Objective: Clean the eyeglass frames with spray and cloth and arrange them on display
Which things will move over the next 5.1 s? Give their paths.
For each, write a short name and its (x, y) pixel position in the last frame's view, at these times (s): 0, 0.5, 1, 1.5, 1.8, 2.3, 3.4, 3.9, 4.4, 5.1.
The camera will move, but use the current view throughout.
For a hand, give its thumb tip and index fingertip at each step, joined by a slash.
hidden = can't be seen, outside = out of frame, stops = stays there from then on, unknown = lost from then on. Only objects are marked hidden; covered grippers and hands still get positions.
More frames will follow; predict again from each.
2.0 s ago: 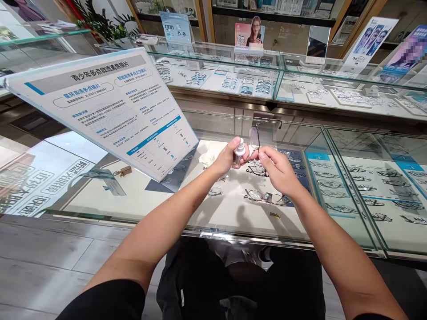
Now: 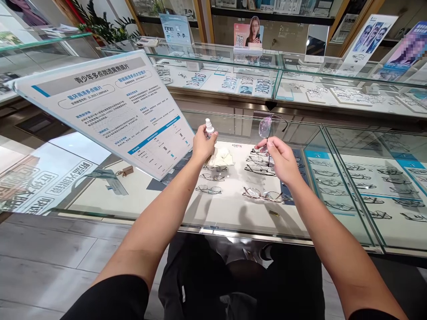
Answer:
cream cleaning cloth: (221, 158) (226, 163) (236, 143) (241, 138) (249, 141) (249, 144) (250, 149) (253, 143) (248, 148) (245, 148)
thin black-rimmed eyeglasses: (267, 140) (265, 141) (263, 141) (254, 147) (254, 148) (253, 151) (253, 154) (256, 152) (253, 155) (252, 155)
left hand: (216, 134)/(212, 128) (235, 172)/(227, 162) (235, 133)/(229, 139) (236, 128)/(233, 135) (240, 134)/(236, 139) (244, 133)/(241, 139) (252, 140)/(249, 149) (253, 147)/(253, 141) (250, 136)/(248, 146) (248, 134)/(250, 147)
right hand: (267, 140)/(259, 149) (265, 141)/(258, 149) (264, 142)/(257, 151) (257, 149)/(249, 159) (256, 151)/(248, 160) (253, 154)/(246, 164) (249, 156)/(242, 167) (255, 152)/(249, 159) (248, 157)/(246, 166) (250, 156)/(247, 165)

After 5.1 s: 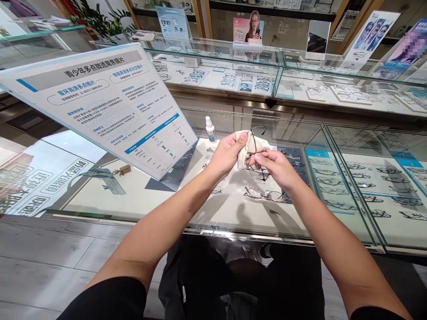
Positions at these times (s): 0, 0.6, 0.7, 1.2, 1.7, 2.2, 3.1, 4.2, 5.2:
cream cleaning cloth: (251, 148) (258, 157) (262, 159) (260, 161) (256, 164) (255, 166) (259, 162) (258, 163) (258, 165)
thin black-rimmed eyeglasses: (255, 154) (277, 135) (276, 135) (272, 138) (268, 140) (264, 142) stops
left hand: (251, 133)/(253, 146) (255, 139)/(260, 150) (260, 146)/(262, 159) (261, 145)/(265, 158) (259, 146)/(268, 147) (263, 149)/(267, 162) (266, 150)/(267, 151) (264, 150)/(263, 155) (264, 151)/(263, 161)
right hand: (253, 155)/(249, 165) (279, 135)/(272, 144) (278, 135)/(271, 144) (272, 138)/(264, 146) (267, 141)/(258, 146) (262, 144)/(252, 147) (264, 144)/(250, 148) (262, 146)/(259, 154) (262, 146)/(258, 152)

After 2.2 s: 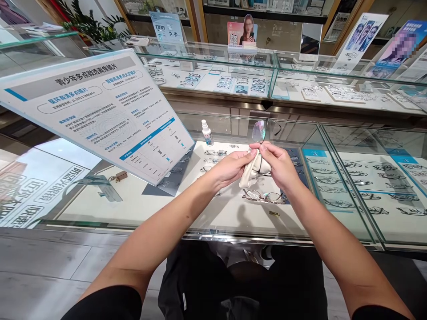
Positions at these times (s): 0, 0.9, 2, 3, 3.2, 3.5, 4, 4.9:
left hand: (259, 151)/(264, 164) (262, 153)/(264, 153) (261, 153)/(260, 157) (261, 154)/(260, 163) (259, 158)/(261, 165) (264, 162)/(257, 165) (261, 167)/(261, 167) (263, 158)/(260, 161)
right hand: (259, 147)/(249, 149) (260, 146)/(246, 151) (258, 149)/(255, 157) (259, 148)/(255, 154) (262, 146)/(258, 150) (258, 149)/(256, 154) (260, 147)/(257, 152) (258, 150)/(256, 156)

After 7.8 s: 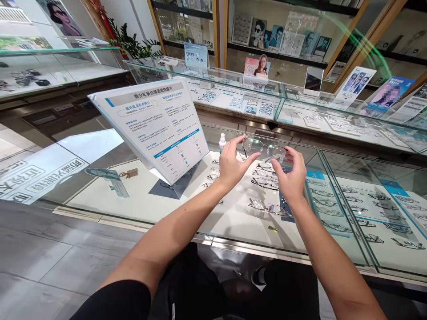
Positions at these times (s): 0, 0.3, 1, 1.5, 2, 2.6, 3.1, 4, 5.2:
thin black-rimmed eyeglasses: (265, 148) (264, 136) (279, 80) (315, 68) (284, 77) (281, 79) (290, 76) (285, 81) (285, 91)
left hand: (260, 156)/(246, 139) (258, 142)/(240, 120) (260, 104)/(224, 37) (286, 99)/outside (274, 92)/(240, 31) (269, 90)/(244, 45) (270, 96)/(249, 52) (270, 92)/(244, 55) (279, 107)/(252, 60)
right hand: (273, 161)/(283, 148) (276, 148)/(290, 129) (291, 112)/(353, 53) (324, 115)/(426, 41) (299, 108)/(339, 74) (295, 107)/(328, 76) (302, 106)/(349, 59) (300, 106)/(331, 75) (323, 96)/(316, 95)

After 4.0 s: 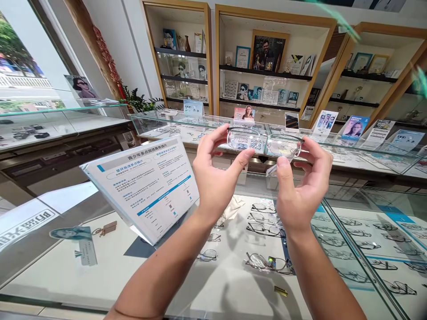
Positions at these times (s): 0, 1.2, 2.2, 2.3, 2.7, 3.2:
thin black-rimmed eyeglasses: (265, 142) (267, 147) (270, 165) (269, 164) (266, 162) (271, 175)
left hand: (254, 152)/(230, 125) (263, 163)/(236, 129) (258, 177)/(246, 135) (257, 176)/(245, 134) (252, 173)/(240, 132) (261, 190)/(260, 149)
right hand: (282, 161)/(301, 137) (300, 149)/(294, 146) (278, 161)/(280, 178) (278, 160)/(282, 177) (293, 161)/(294, 178) (274, 176)/(265, 183)

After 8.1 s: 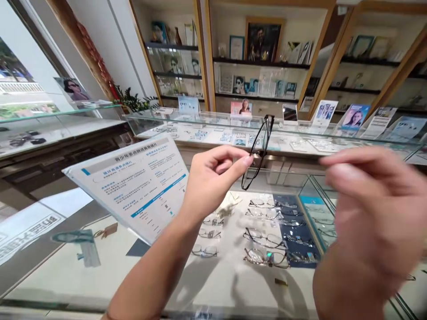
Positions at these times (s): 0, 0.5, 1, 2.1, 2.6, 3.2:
thin black-rimmed eyeglasses: (258, 153) (260, 149) (254, 145) (260, 144) (255, 120) (254, 148)
left hand: (255, 159)/(250, 163) (255, 160)/(252, 164) (248, 153)/(246, 157) (250, 152)/(248, 157) (231, 141)/(229, 147) (259, 158)/(252, 160)
right hand: (318, 167)/(312, 157) (259, 167)/(259, 170) (280, 153)/(277, 153) (274, 148)/(273, 157) (278, 151)/(281, 161) (246, 169)/(244, 159)

